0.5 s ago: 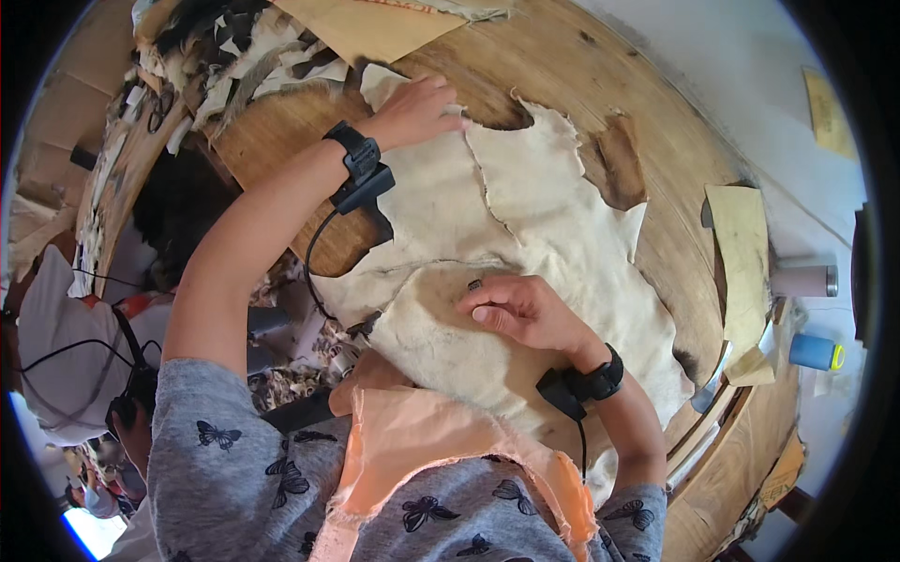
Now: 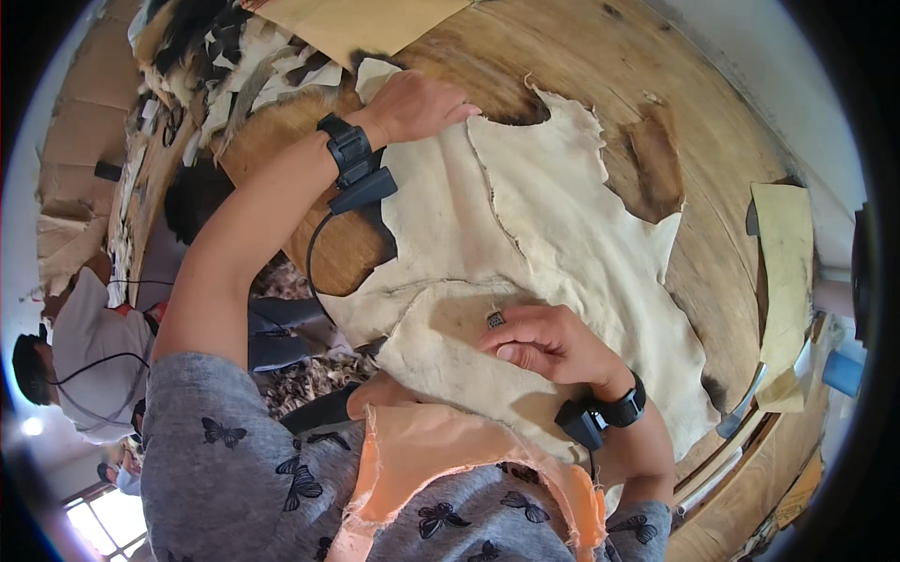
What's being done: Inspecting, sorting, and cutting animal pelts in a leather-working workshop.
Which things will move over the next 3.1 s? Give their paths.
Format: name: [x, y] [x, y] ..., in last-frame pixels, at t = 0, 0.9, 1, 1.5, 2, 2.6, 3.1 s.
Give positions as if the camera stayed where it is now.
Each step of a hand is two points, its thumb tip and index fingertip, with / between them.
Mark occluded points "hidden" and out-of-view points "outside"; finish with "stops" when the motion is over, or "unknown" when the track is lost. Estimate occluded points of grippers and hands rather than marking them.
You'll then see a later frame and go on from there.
small metal blade: [495, 320] [481, 305] [479, 303] hidden hidden hidden hidden
left hand: [474, 115]/[447, 108] [476, 19]/[501, 41] [497, 18]/[522, 42] [503, 67]/[505, 70] [505, 89]/[505, 92] [537, 105]/[530, 100] [511, 78]/[518, 87]
right hand: [501, 355]/[490, 345] [487, 334]/[482, 315] [467, 321]/[465, 298] [421, 273]/[420, 277] [427, 260]/[427, 267] [468, 229]/[452, 251] [473, 226]/[463, 231]

